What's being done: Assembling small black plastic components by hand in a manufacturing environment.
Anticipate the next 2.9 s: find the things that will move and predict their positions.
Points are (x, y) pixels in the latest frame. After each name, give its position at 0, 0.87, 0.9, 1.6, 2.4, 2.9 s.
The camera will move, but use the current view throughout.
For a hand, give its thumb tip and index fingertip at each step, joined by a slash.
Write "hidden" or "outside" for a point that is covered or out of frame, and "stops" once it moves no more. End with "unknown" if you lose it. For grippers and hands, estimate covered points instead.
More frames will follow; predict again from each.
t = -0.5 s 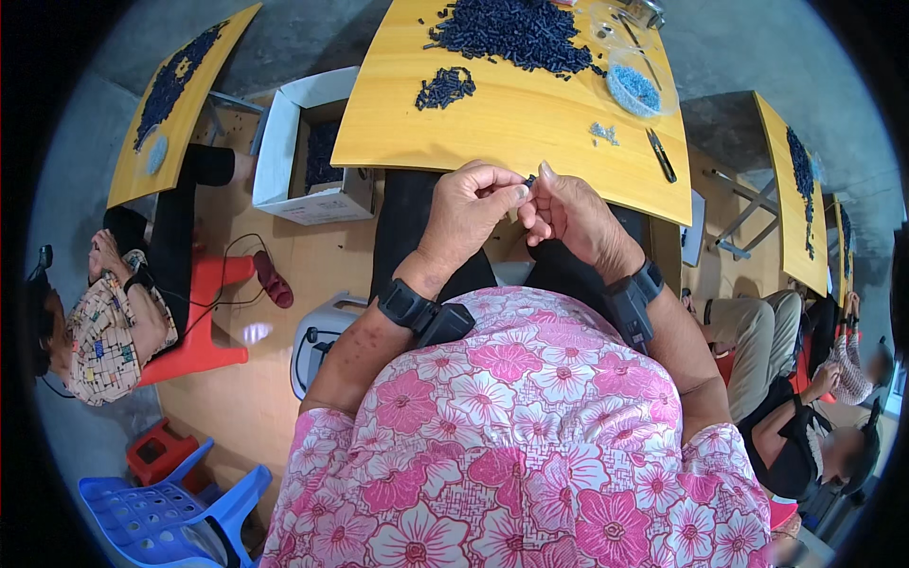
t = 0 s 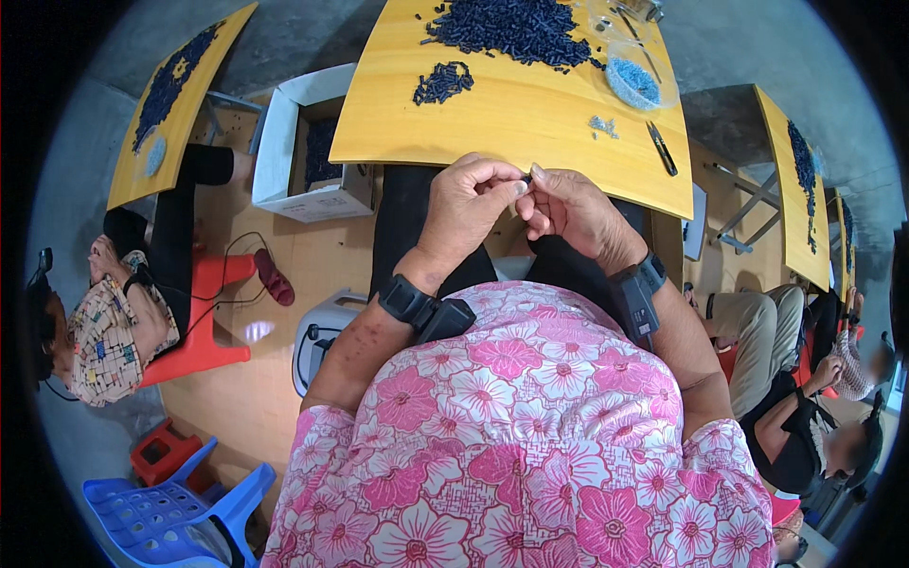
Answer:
small black plastic component: (525, 179) (534, 185) (534, 186) (536, 195) (715, 224) hidden
left hand: (518, 188)/(518, 181) (554, 202)/(547, 161) (555, 204)/(548, 162) (560, 212)/(547, 177) (492, 205)/(499, 186) (495, 214)/(505, 197)
right hand: (538, 164)/(517, 196) (533, 197)/(527, 181) (533, 199)/(528, 182) (532, 209)/(531, 185) (717, 235)/(712, 224) (679, 236)/(681, 228)

